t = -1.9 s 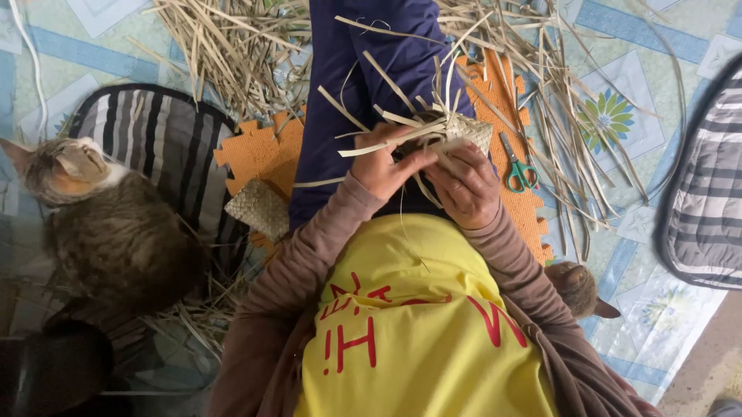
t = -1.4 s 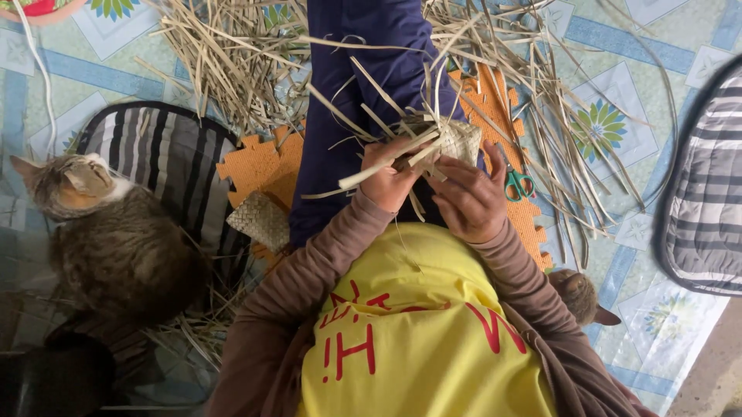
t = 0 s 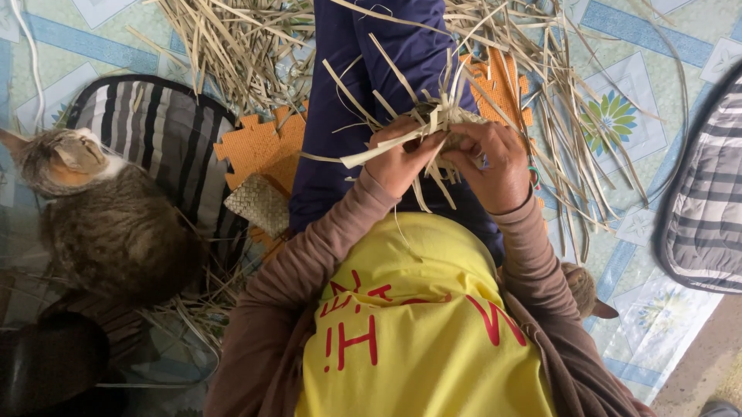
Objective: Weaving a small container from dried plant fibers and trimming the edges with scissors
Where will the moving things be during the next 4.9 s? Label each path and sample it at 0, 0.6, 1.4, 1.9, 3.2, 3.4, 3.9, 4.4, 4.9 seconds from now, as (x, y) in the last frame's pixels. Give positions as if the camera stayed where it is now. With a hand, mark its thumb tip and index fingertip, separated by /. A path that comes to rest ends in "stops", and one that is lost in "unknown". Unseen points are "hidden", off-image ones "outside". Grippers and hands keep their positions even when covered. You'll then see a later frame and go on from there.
partly woven fiber container with loose strips: (448, 125) (445, 125) (437, 126) (438, 124) (430, 111) (428, 115) (431, 103) (429, 124) (440, 130)
left hand: (445, 133)/(433, 145) (422, 141)/(413, 141) (422, 144)/(422, 148) (420, 140)/(420, 138) (413, 129)/(412, 109) (414, 132)/(413, 121) (415, 122)/(416, 112) (419, 135)/(415, 155) (432, 142)/(428, 144)
right hand: (445, 149)/(455, 128) (441, 145)/(428, 134) (420, 138)/(427, 129) (429, 145)/(434, 143) (426, 123)/(441, 102) (432, 138)/(429, 122) (425, 144)/(421, 129) (432, 127)/(418, 131) (438, 138)/(446, 129)

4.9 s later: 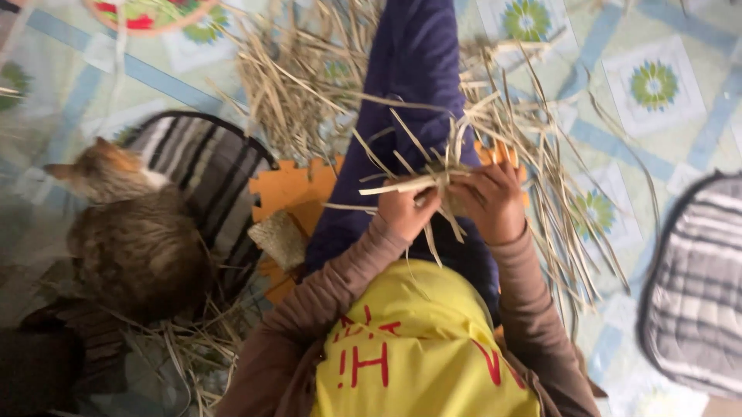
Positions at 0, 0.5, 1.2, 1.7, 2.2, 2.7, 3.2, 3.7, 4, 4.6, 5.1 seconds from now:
left hand: (443, 188)/(439, 190) (436, 188)/(436, 191) (439, 187)/(435, 195) (443, 187)/(431, 191) (433, 200)/(439, 204) (433, 180)/(429, 202) (428, 197)/(423, 199) (436, 196)/(433, 197) (440, 197)/(433, 198) (440, 193)/(442, 188) (438, 194)/(439, 194)
right hand: (447, 186)/(455, 180) (454, 192)/(450, 196) (461, 173)/(468, 167) (458, 201)/(451, 205) (449, 200)/(454, 192) (448, 200)/(449, 184) (468, 198)/(465, 180) (439, 188)/(442, 187) (440, 195)/(439, 194) (448, 177)/(445, 180) (450, 204)/(446, 205)

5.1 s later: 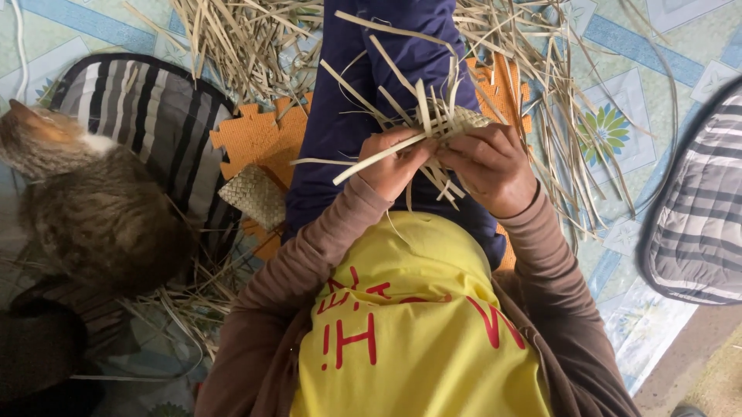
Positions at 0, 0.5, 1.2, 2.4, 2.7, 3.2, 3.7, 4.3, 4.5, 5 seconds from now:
left hand: (431, 142)/(431, 141) (437, 143)/(432, 138) (444, 138)/(437, 153) (443, 131)/(443, 139) (443, 128)/(429, 155) (450, 125)/(439, 148) (443, 140)/(423, 157) (434, 140)/(419, 159) (416, 155)/(419, 150) (425, 149)/(420, 146)
right hand: (445, 156)/(440, 156) (441, 127)/(456, 122) (463, 144)/(457, 139) (448, 135)/(457, 121) (459, 143)/(462, 133) (470, 153)/(457, 150) (448, 150)/(455, 143) (451, 147)/(443, 136) (462, 145)/(440, 138) (456, 142)/(439, 129)

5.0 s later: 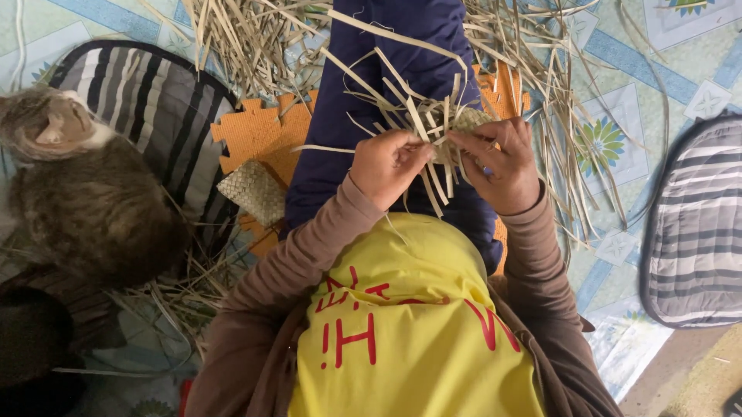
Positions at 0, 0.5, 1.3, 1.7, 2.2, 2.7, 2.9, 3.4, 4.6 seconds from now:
left hand: (430, 150)/(425, 148) (430, 145)/(422, 150) (432, 140)/(436, 137) (431, 149)/(426, 146) (434, 137)/(427, 144) (435, 138)/(428, 145) (439, 138)/(434, 145) (432, 136)/(435, 133) (434, 147)/(426, 142)
right hand: (462, 145)/(447, 131) (446, 137)/(434, 136) (439, 123)/(456, 125) (438, 124)/(455, 126) (436, 133)/(445, 133) (445, 149)/(441, 137) (444, 125)/(442, 119) (446, 130)/(449, 130) (457, 166)/(451, 157)

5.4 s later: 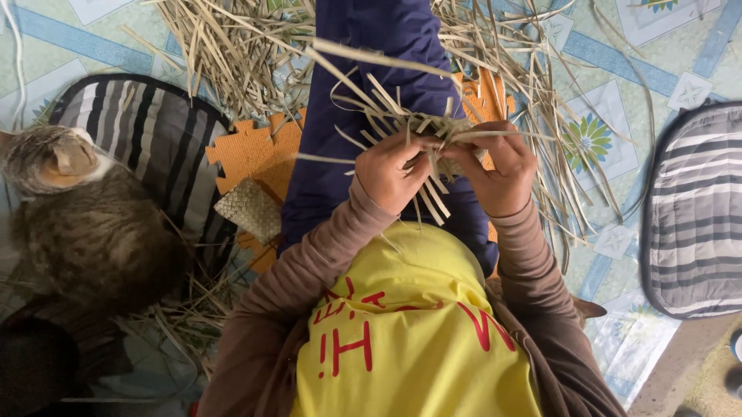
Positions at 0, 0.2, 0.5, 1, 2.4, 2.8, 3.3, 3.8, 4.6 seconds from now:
partly woven fiber container with loose strips: (445, 140) (445, 138) (450, 135) (453, 129) (441, 132) (446, 134) (448, 135) (436, 125) (438, 120)
left hand: (429, 148)/(441, 141) (429, 148)/(437, 147) (444, 142)/(444, 146) (441, 138)/(425, 145) (423, 145)/(407, 157) (423, 151)/(417, 148) (417, 149)/(411, 148) (419, 142)/(419, 138) (416, 136)/(422, 133)
right hand: (445, 146)/(462, 139) (451, 143)/(453, 140) (453, 149)/(463, 142) (453, 162)/(450, 157) (440, 142)/(432, 135) (440, 140)/(436, 133) (455, 139)/(455, 134) (421, 134)/(431, 131) (434, 145)/(427, 141)

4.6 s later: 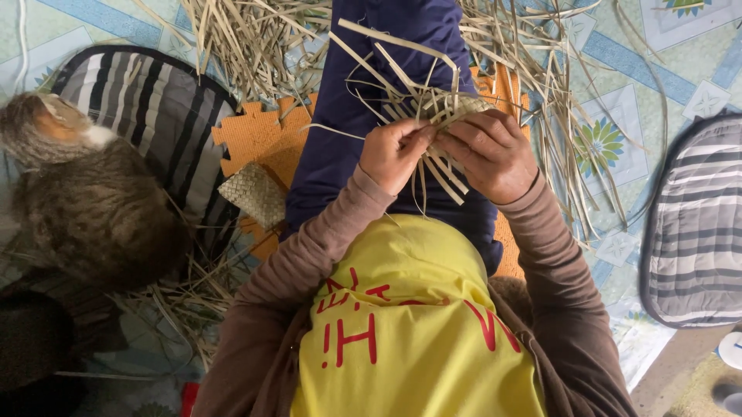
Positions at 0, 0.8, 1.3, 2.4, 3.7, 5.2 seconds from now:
partly woven fiber container with loose strips: (452, 117) (450, 131) (449, 130) (448, 138) (457, 124) (444, 124)
left hand: (428, 133)/(435, 130) (429, 139)/(430, 136) (429, 132)/(436, 137) (429, 142)/(430, 143) (448, 139)/(426, 147) (422, 142)/(409, 146)
right hand: (447, 142)/(441, 137) (448, 139)/(464, 113) (440, 138)/(440, 133) (448, 154)/(444, 148) (461, 156)/(450, 148) (445, 139)/(430, 132)

